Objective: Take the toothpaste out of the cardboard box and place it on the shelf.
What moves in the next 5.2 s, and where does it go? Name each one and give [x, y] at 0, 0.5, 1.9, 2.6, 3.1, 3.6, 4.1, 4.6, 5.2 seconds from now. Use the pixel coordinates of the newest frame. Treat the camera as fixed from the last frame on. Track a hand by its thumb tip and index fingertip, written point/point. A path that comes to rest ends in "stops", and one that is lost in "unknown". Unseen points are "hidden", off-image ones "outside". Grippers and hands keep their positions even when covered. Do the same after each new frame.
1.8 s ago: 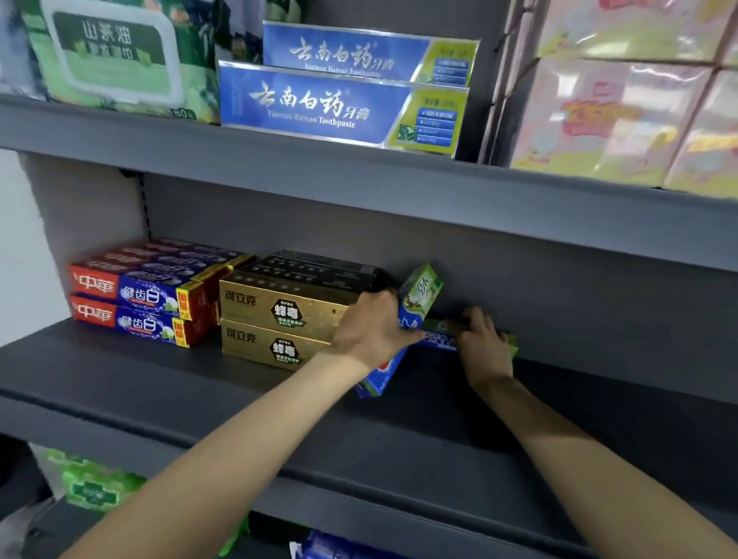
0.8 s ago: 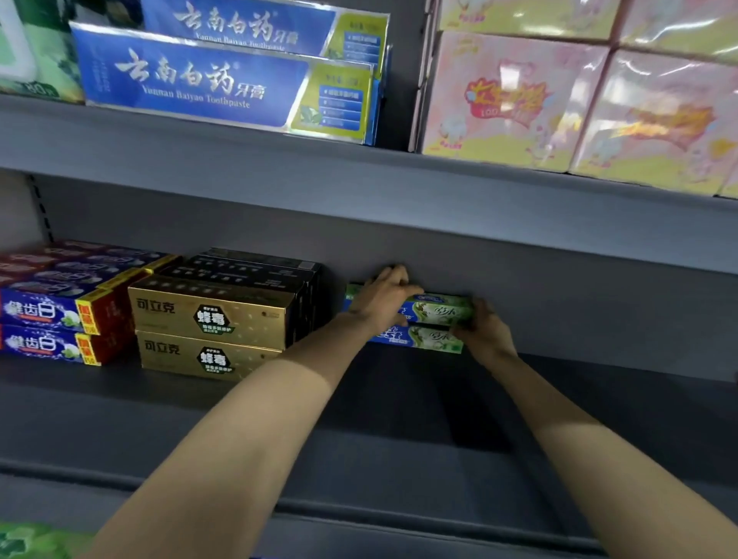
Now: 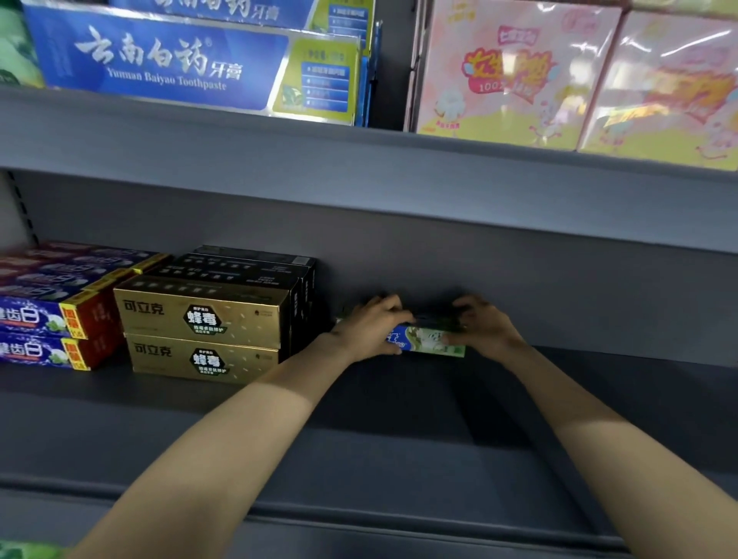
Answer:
green and blue Crest toothpaste box: hidden hidden hidden outside outside outside [156, 504] [394, 340] [411, 350]
green and blue Crest toothpaste box: hidden hidden hidden hidden hidden hidden outside [469, 381] [482, 313]
left hand: [402, 346]/[413, 312] [400, 332]/[411, 303] unknown

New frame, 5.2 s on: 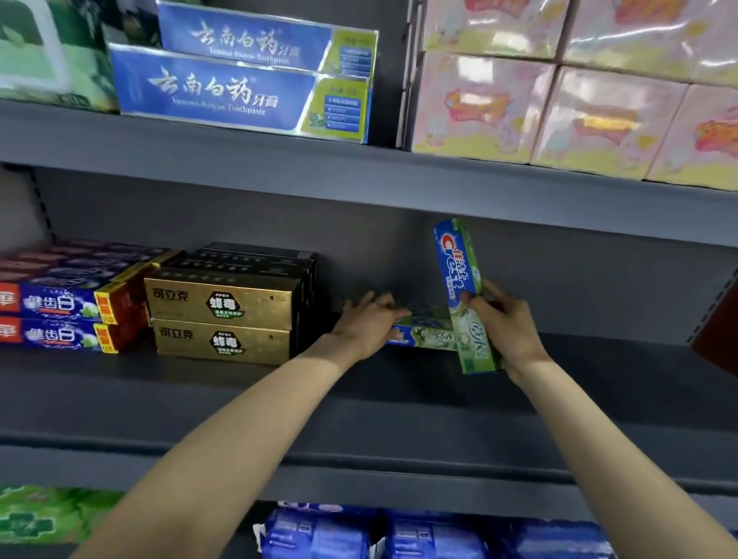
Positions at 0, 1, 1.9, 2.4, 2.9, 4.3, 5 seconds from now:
green and blue Crest toothpaste box: [465, 296] [409, 334] [401, 345] stops
left hand: [398, 329]/[409, 305] [346, 281]/[345, 290] [376, 328]/[375, 314] [237, 538]/[242, 528] outside unknown
right hand: [461, 293]/[459, 282] [425, 333]/[416, 306] [402, 344]/[385, 323] [290, 557]/[273, 539] outside unknown

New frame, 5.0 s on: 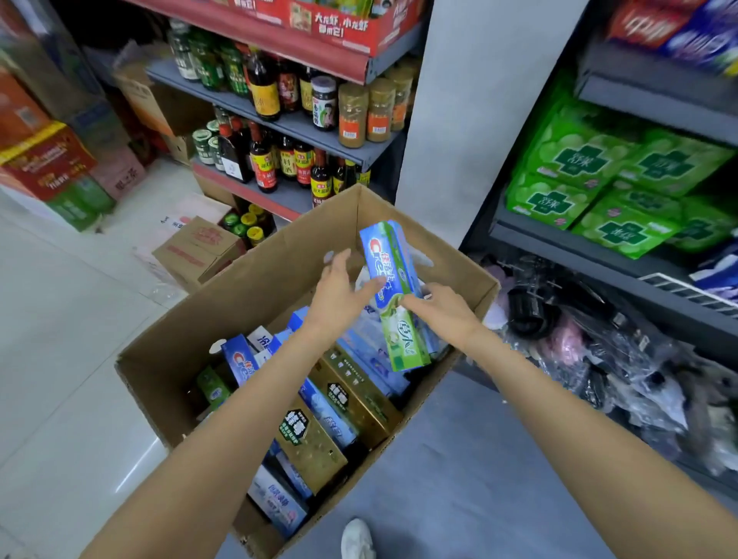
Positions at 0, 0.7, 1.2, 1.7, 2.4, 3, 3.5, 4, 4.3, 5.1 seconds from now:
green and blue Crest toothpaste box: [394, 296] outside outside outside outside outside outside outside stops
blue Crest toothpaste box: [422, 309] outside outside outside outside outside outside outside stops
left hand: [383, 277]/[357, 252] outside outside outside outside outside outside outside outside [489, 277]/[467, 277]
right hand: [396, 297]/[403, 302] outside outside outside outside outside outside outside outside [543, 290]/[525, 296]

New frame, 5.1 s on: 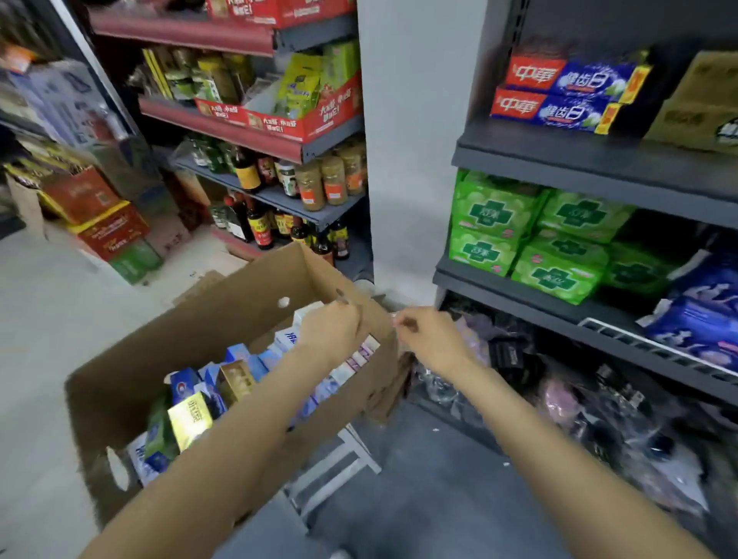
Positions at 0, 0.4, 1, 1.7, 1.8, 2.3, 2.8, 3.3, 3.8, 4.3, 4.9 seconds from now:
blue Crest toothpaste box: hidden [305, 399] [305, 399] [305, 399] [305, 399] [300, 395] [284, 379] [365, 274] outside outside outside
blue Crest toothpaste box: hidden hidden hidden hidden hidden hidden [290, 372] [384, 270] outside outside outside
gold toothpaste box: [239, 384] [239, 384] [211, 408] [226, 412] [227, 412] [239, 414] [234, 411] [280, 387] hidden hidden hidden
left hand: [360, 315]/[350, 316] [259, 371]/[257, 348] [244, 391]/[244, 381] [244, 373]/[244, 356] [244, 373]/[243, 357] [242, 374]/[247, 360] [228, 370]/[234, 354] [358, 245]/[361, 248] outside outside outside
right hand: [403, 327]/[391, 332] [280, 365]/[289, 354] [257, 402]/[280, 392] [265, 406]/[291, 399] [266, 408]/[292, 403] [266, 396]/[289, 396] [252, 394]/[271, 380] [351, 268]/[361, 267] outside outside outside

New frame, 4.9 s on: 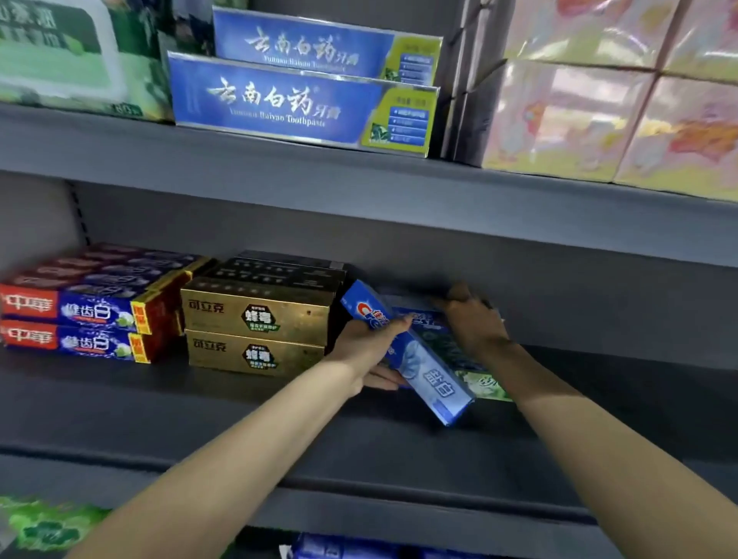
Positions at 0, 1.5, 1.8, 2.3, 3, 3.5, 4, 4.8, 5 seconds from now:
blue Crest toothpaste box: [407, 352] [437, 329] [436, 330] [443, 330] stops
left hand: [413, 316]/[399, 332] [405, 320]/[385, 315] [406, 332]/[386, 294] [369, 438]/[360, 425] outside unknown
right hand: [449, 313]/[427, 293] [459, 324]/[452, 299] [461, 322]/[456, 300] [394, 418]/[377, 411] outside unknown

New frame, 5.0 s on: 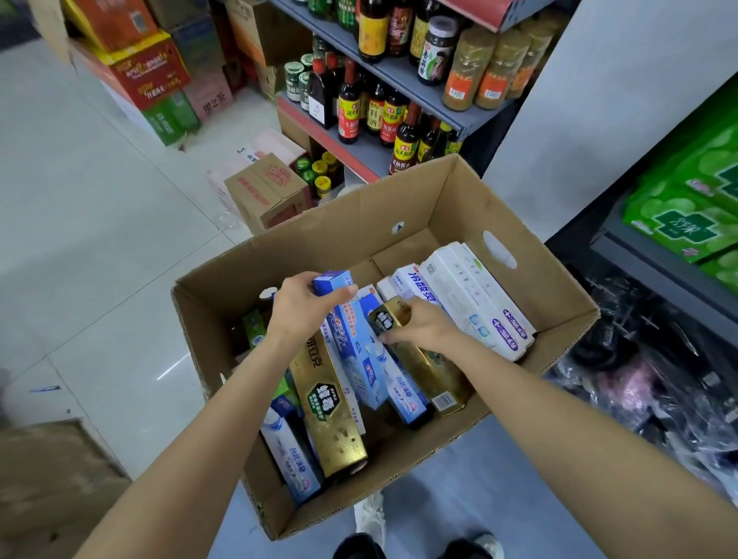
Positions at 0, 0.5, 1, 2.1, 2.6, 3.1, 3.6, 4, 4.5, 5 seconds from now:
blue Crest toothpaste box: [352, 339] [494, 273] outside outside outside outside outside outside outside hidden
gold toothpaste box: [420, 355] [611, 312] outside outside outside outside outside outside outside hidden
left hand: [355, 286]/[339, 291] [500, 170]/[457, 201] outside outside outside outside outside outside outside [537, 275]/[521, 276]
right hand: [376, 339]/[394, 315] [587, 239]/[560, 256] outside unknown

